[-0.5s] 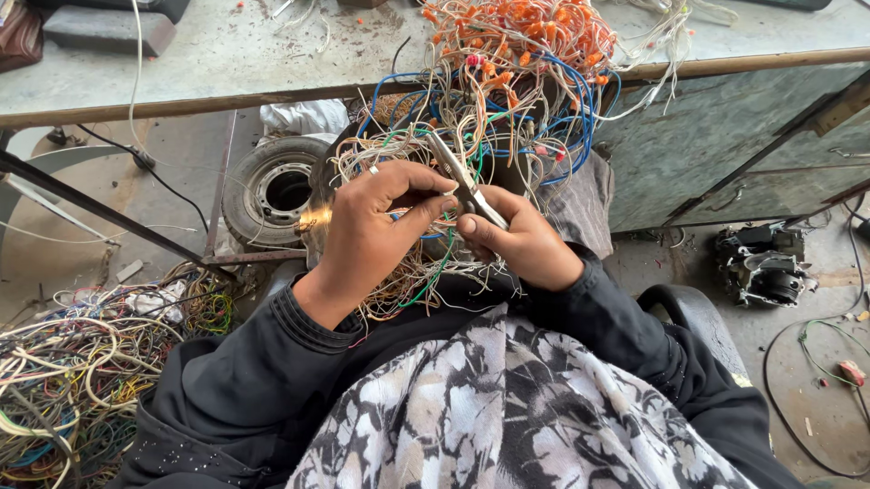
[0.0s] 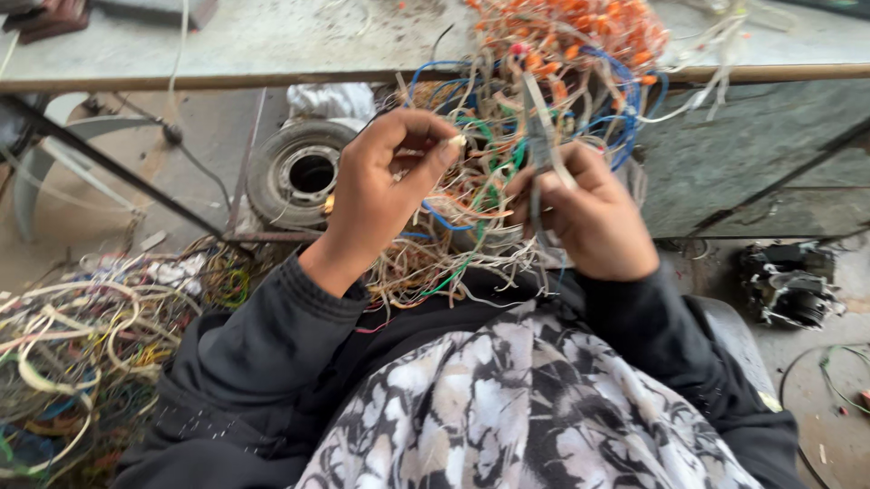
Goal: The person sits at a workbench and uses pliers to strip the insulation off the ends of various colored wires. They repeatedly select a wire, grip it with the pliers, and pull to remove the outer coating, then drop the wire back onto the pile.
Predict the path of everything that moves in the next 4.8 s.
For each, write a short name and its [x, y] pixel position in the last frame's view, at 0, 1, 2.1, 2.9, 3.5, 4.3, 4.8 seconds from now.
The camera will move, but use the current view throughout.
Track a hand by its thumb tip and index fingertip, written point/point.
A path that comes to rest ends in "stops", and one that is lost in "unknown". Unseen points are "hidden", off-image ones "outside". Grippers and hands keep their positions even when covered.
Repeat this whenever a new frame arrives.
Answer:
metal long-nose pliers: [541, 147] [590, 132] [487, 192] [493, 180] [487, 193] [492, 187] [490, 181]
white and orange wire strand: hidden [476, 139] [464, 93] [482, 116] [478, 159] [478, 166] [476, 157]
left hand: [452, 147]/[448, 135] [487, 166]/[467, 162] [431, 106]/[420, 110] [456, 125]/[457, 115] [467, 189]/[474, 177] [459, 196]/[476, 178] [452, 169]/[457, 156]
right hand: [551, 176]/[542, 172] [599, 174]/[599, 155] [505, 210]/[497, 204] [513, 205]/[500, 194] [501, 208]/[487, 198] [506, 215]/[500, 203] [517, 212]/[523, 202]

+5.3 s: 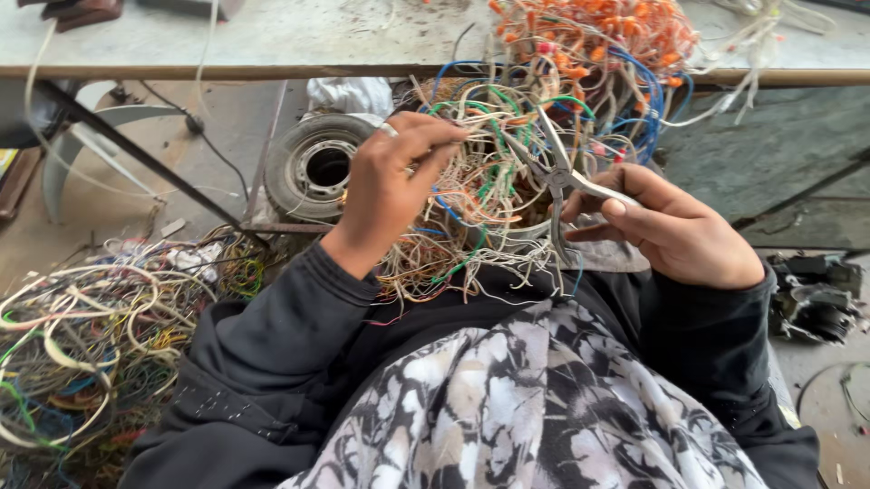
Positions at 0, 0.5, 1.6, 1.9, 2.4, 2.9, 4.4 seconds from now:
metal long-nose pliers: [560, 177] [512, 175] [509, 175] [511, 174] [509, 172] [523, 177] [528, 176]
white and orange wire strand: [487, 125] [497, 154] [508, 160] [507, 165] [503, 165] [522, 172] [516, 168]
left hand: [455, 146]/[460, 133] [486, 169]/[494, 154] [487, 180]/[499, 165] [490, 183]/[500, 167] [493, 181]/[493, 165] [501, 196]/[514, 179] [508, 185]/[502, 168]
right hand: [606, 202]/[575, 196] [551, 205]/[529, 200] [547, 188]/[509, 191] [543, 188]/[512, 204] [528, 191]/[509, 203] [537, 189]/[519, 216] [537, 210]/[543, 194]

